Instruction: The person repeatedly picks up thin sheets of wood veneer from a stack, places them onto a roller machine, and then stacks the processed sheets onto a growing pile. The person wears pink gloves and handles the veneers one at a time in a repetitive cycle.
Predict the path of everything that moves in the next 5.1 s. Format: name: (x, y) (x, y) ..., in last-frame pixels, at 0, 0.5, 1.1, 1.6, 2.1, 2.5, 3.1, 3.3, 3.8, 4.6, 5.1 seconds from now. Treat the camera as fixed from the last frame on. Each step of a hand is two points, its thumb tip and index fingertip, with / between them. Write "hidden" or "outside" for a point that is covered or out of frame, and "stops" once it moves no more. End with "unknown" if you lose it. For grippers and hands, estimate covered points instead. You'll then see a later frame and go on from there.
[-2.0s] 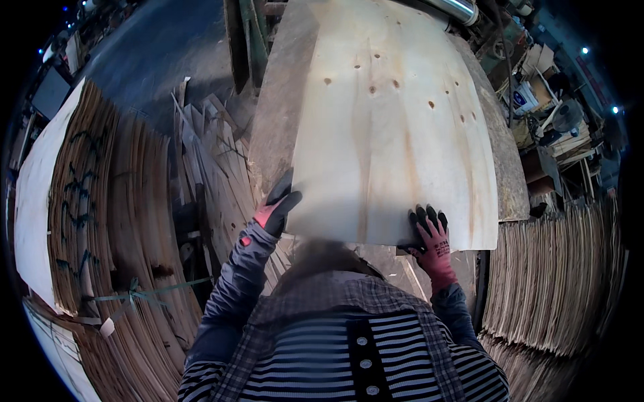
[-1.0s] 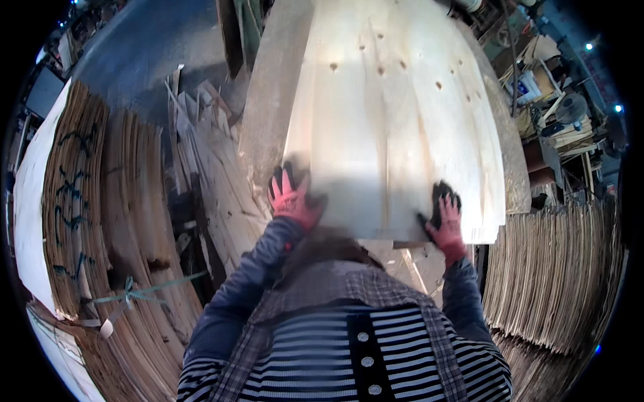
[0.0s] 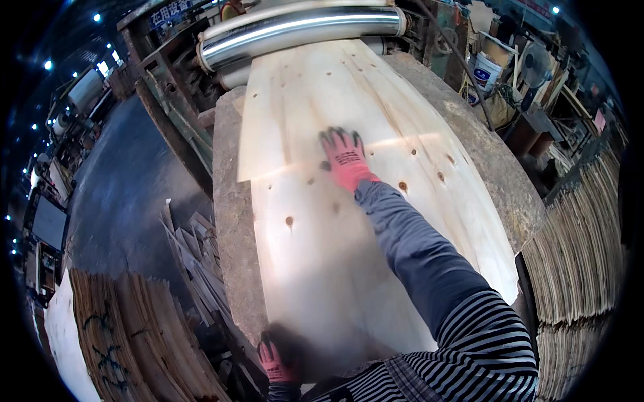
pale knotted wood veneer sheet: (362, 246) (336, 240) (310, 282) (310, 124) (274, 96) hidden hidden hidden hidden hidden hidden
pale knotted wood veneer sheet: hidden hidden hidden (359, 272) (346, 237) (351, 293) (318, 165) (314, 126) (295, 90) hidden hidden
pale veneer sheet with brown streaks: hidden hidden hidden hidden hidden (253, 358) (253, 358) (253, 358) (358, 253) (357, 299) (344, 123)
left hand: (292, 355)/(269, 338) (292, 349)/(271, 331) (261, 373)/(257, 346) (301, 357)/(271, 340) (300, 368)/(275, 342) outside/(299, 386) (292, 358)/(273, 346) (288, 358)/(277, 347) (287, 351)/(282, 340) (242, 372)/(241, 340) (269, 340)/(258, 325)
right hand: (327, 167)/(326, 140) (402, 327)/(405, 295) (428, 355)/(428, 335) (347, 211)/(343, 186) (357, 326)/(350, 291) (439, 368)/(448, 345) (378, 265)/(368, 236) (338, 210)/(335, 183) (365, 307)/(366, 272) (421, 356)/(422, 335) (359, 208)/(356, 185)

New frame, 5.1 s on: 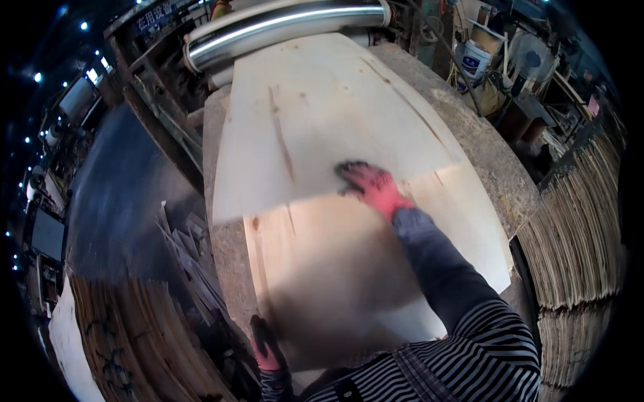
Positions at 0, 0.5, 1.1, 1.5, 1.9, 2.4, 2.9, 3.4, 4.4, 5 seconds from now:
pale veneer sheet with brown streaks: (327, 113) (268, 116) hidden hidden hidden hidden hidden hidden hidden hidden
pale veneer sheet with brown streaks: (362, 261) (338, 226) (345, 256) (324, 232) (333, 197) (324, 145) (336, 73) hidden hidden hidden
pale veneer sheet with small knots: hidden hidden hidden hidden hidden (368, 307) (368, 307) (368, 307) (338, 198) (301, 103)
left hand: (265, 333)/(254, 319) (293, 340)/(270, 328) (317, 397)/(285, 367) (284, 356)/(284, 336) (282, 331)/(300, 323) (292, 341)/(297, 332) (296, 331)/(291, 319) (407, 297)/(402, 276) (288, 337)/(280, 328) (283, 335)/(281, 332)
right hand: (348, 197)/(344, 174) (382, 273)/(380, 245) (429, 344)/(436, 321) (422, 337)/(421, 313) (392, 315)/(393, 281) (358, 247)/(356, 208) (313, 208)/(316, 172) (381, 326)/(391, 307) (394, 302)/(388, 276) (329, 192)/(329, 167)

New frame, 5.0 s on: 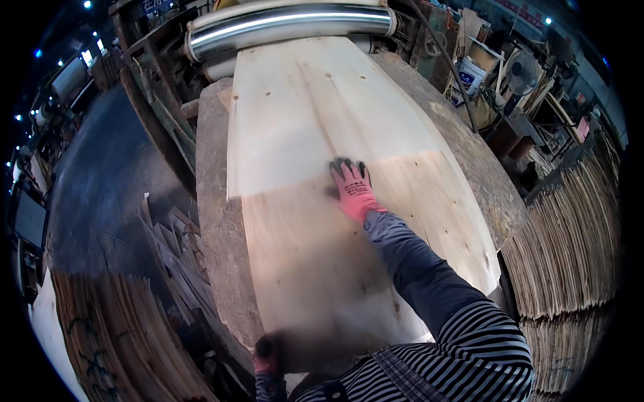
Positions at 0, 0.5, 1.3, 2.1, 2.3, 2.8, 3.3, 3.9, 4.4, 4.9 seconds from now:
pale veneer sheet with small knots: (317, 106) (252, 129) hidden hidden hidden hidden hidden hidden hidden hidden
tan wood veneer sheet: (357, 251) (343, 236) (318, 179) (300, 125) hidden hidden hidden hidden hidden hidden
whitish veneer sheet with a split: hidden hidden (366, 330) (366, 330) (347, 244) (361, 268) (371, 264) (379, 251) (391, 308) (371, 157)
left hand: (276, 341)/(272, 337) (295, 351)/(295, 335) (327, 345)/(298, 329) (307, 334)/(308, 322) (321, 318)/(314, 303) (298, 302)/(295, 287) (298, 303)/(269, 285) (300, 290)/(276, 271) (313, 252)/(310, 235) (313, 321)/(279, 306)
right hand: (329, 197)/(331, 172) (398, 353)/(399, 321) (398, 288)/(389, 260) (365, 259)/(371, 225) (408, 317)/(418, 285) (392, 331)/(411, 301) (384, 344)/(400, 313) (367, 355)/(374, 326) (444, 317)/(461, 295) (393, 265)/(392, 240)

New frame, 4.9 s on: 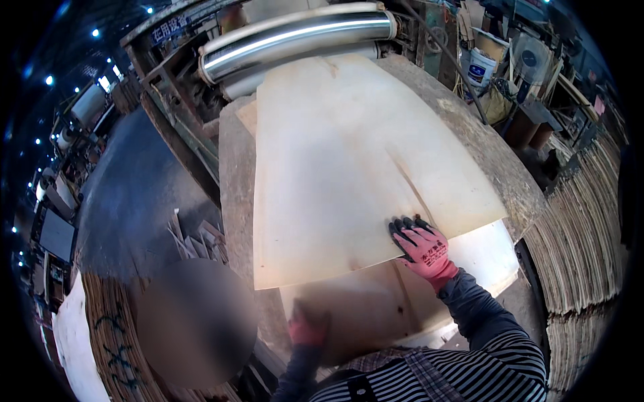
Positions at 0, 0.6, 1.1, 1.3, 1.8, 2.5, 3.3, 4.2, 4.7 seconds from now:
whitish veneer sheet with a split: (352, 156) (338, 108) (271, 98) (271, 98) hidden hidden hidden hidden hidden
whitish veneer sheet with yellowed edges: (382, 296) (382, 296) (367, 216) (365, 227) (362, 211) (377, 234) (399, 212) (368, 275) (368, 275)
left hand: (328, 317)/(296, 303) (301, 302)/(288, 292) (307, 273)/(302, 265) (296, 271)/(311, 259) (317, 284)/(296, 255) (294, 334)/(278, 319) (289, 334)/(267, 334) outside unknown
right hand: (400, 260)/(397, 235) (352, 195)/(351, 173) (415, 341)/(421, 307) (428, 333)/(436, 304) (407, 346)/(409, 317) (421, 335)/(435, 310) (492, 294)/(474, 289) (465, 302)/(474, 282) outside

